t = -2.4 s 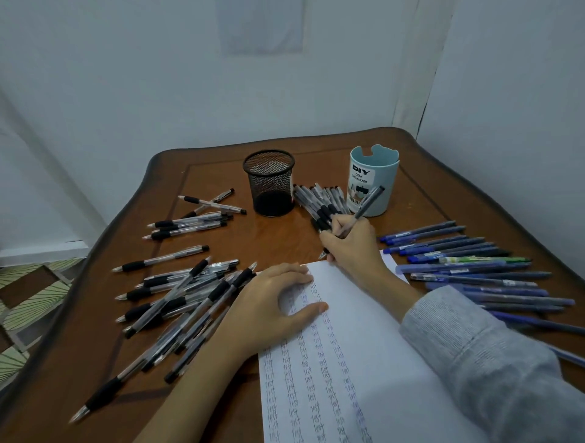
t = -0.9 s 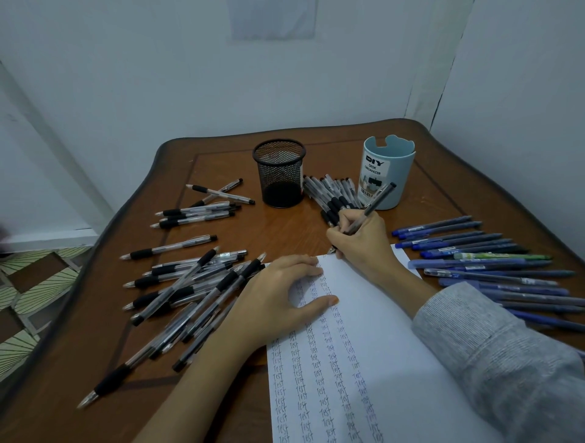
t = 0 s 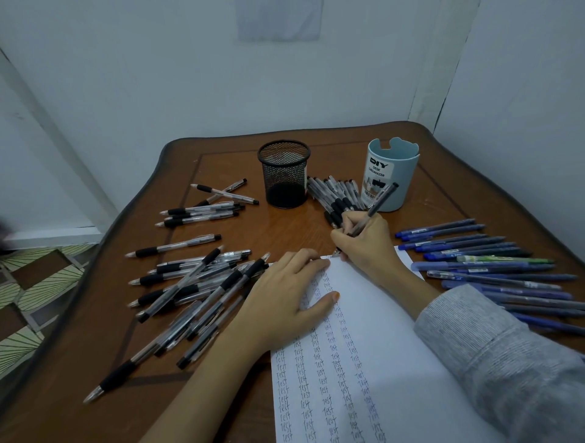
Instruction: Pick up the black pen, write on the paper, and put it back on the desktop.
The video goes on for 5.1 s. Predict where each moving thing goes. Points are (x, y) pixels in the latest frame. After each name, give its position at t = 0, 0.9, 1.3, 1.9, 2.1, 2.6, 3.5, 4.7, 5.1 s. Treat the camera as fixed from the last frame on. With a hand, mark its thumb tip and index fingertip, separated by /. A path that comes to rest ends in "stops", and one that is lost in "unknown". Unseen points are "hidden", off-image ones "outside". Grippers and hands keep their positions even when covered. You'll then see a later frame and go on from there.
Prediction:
black-grip clear pen: (367, 218) (342, 228) (355, 180) hidden hidden hidden hidden hidden hidden
black-grip clear pen: hidden hidden hidden hidden hidden hidden hidden (352, 228) (378, 236)
bunch of black-grip clear pens: (201, 296) (201, 296) (201, 296) (201, 296) (196, 294) (209, 281) (235, 248) (238, 256) (238, 256)
left hand: (339, 292)/(334, 257) (316, 277)/(310, 283) (325, 293)/(319, 270) (309, 285)/(304, 277) (276, 299)/(244, 255) (212, 327)/(166, 262) (265, 260)/(265, 246) (315, 326)/(297, 289) (315, 325)/(298, 293)
right hand: (337, 232)/(352, 236) (337, 209)/(326, 220) (353, 199)/(349, 184) (324, 258)/(317, 252) (324, 270)/(316, 258) (322, 268)/(315, 258) (329, 264)/(319, 259) (342, 249)/(348, 252) (350, 258)/(385, 172)

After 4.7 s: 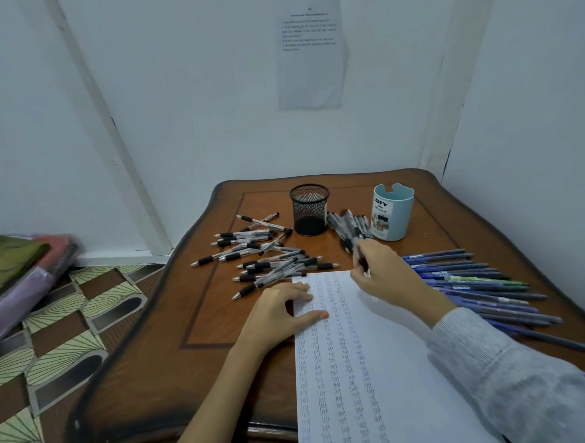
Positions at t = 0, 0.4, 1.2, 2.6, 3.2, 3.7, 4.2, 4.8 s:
black-grip clear pen: (357, 248) (375, 254) (376, 263) (377, 244) stops
left hand: (327, 315)/(316, 294) (327, 315)/(317, 297) (336, 293)/(323, 285) (342, 298)/(339, 281) stops
right hand: (350, 264)/(354, 266) (354, 268)/(380, 209) (358, 267)/(373, 222) (352, 244)/(363, 259) (355, 254)/(364, 259) (357, 254)/(366, 259) (356, 254)/(367, 259) (360, 228)/(355, 240)

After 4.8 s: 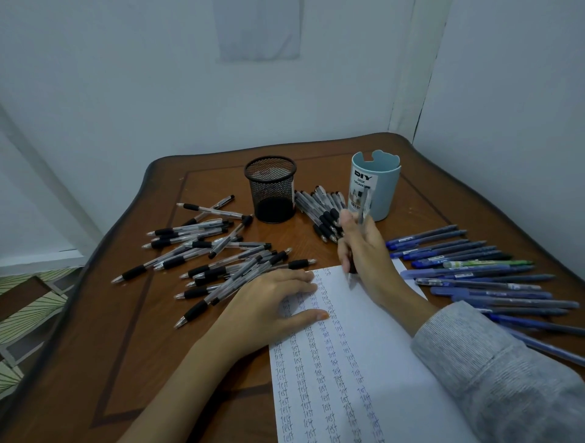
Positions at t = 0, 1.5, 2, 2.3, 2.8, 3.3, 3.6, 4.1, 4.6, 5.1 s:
black-grip clear pen: (288, 266) (288, 266) (297, 256) (343, 229) (346, 225) (368, 232) (388, 250) (377, 245) (372, 235) (369, 239)
left hand: (326, 317)/(322, 285) (323, 330)/(321, 284) (323, 330)/(320, 285) (324, 331)/(321, 287) (323, 333)/(319, 288) (326, 340)/(327, 275) (333, 349)/(331, 285) (306, 343)/(318, 309) (305, 347)/(315, 310) (309, 351)/(319, 311)
right hand: (342, 212)/(334, 227) (317, 228)/(312, 220) (316, 252)/(305, 248) (345, 239)/(334, 228) (327, 228)/(352, 156) (345, 227)/(359, 190) (352, 228)/(369, 255) (330, 232)/(344, 251) (346, 240)/(358, 251) (340, 244)/(351, 254)

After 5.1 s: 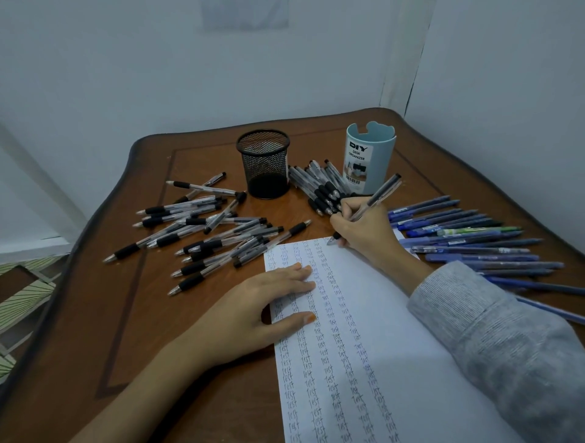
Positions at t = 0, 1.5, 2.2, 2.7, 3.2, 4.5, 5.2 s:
black-grip clear pen: (366, 209) (368, 200) (360, 205) (361, 187) (337, 184) hidden hidden
black-grip clear pen: (273, 242) (273, 242) (273, 242) (273, 242) (273, 242) (326, 222) (353, 211)
left hand: (311, 317)/(318, 280) (311, 319)/(320, 280) (312, 316)/(319, 276) (308, 312)/(317, 275) (305, 306)/(314, 272) (308, 314)/(311, 278) (309, 314)/(311, 279)
right hand: (336, 217)/(348, 225) (336, 189)/(340, 212) (359, 177)/(335, 193) (362, 173)/(341, 183) (334, 175)/(333, 177) (301, 226)/(349, 230) (327, 189)/(315, 209)

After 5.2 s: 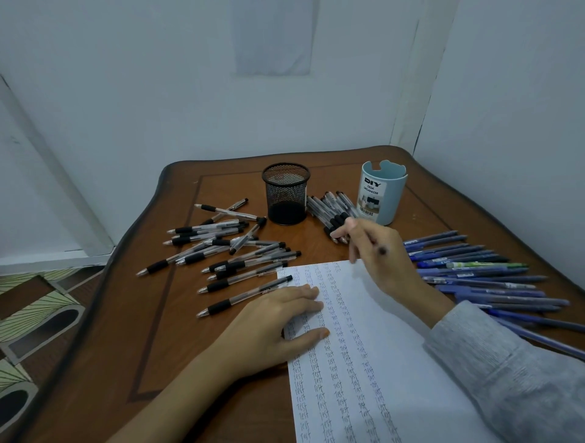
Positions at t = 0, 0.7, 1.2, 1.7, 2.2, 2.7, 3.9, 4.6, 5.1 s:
black-grip clear pen: (369, 241) (374, 239) (374, 241) (377, 240) (380, 240) (378, 239) (353, 205) hidden hidden
black-grip clear pen: hidden hidden hidden hidden hidden hidden (253, 263) (258, 261) (318, 217)
right hand: (346, 219)/(333, 237) (331, 228)/(356, 254) (349, 247)/(362, 256) (352, 248)/(363, 254) (354, 245)/(362, 253) (353, 244)/(358, 252) (359, 207)/(364, 199) (292, 253)/(289, 244) (345, 186)/(341, 192)

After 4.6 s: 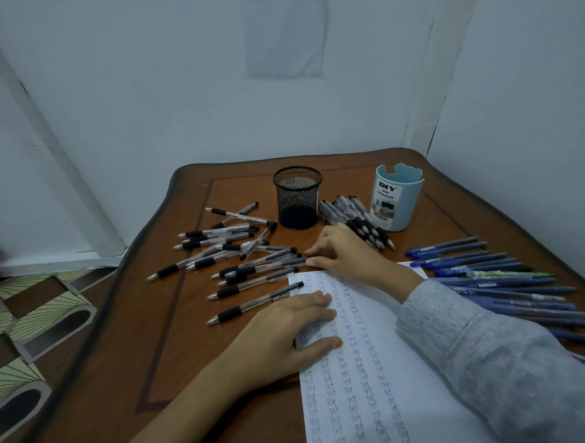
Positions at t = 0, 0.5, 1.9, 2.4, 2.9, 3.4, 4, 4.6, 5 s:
black-grip clear pen: (270, 268) (333, 224) (400, 245) (395, 249) (396, 250) (396, 251) (396, 251) (381, 260) (380, 256)
right hand: (303, 258)/(300, 249) (360, 191)/(355, 197) (350, 240)/(362, 252) (367, 256)/(379, 264) (362, 259)/(378, 267) (364, 258)/(379, 266) (365, 255)/(377, 263) (371, 224)/(358, 244) (374, 231)/(354, 241)

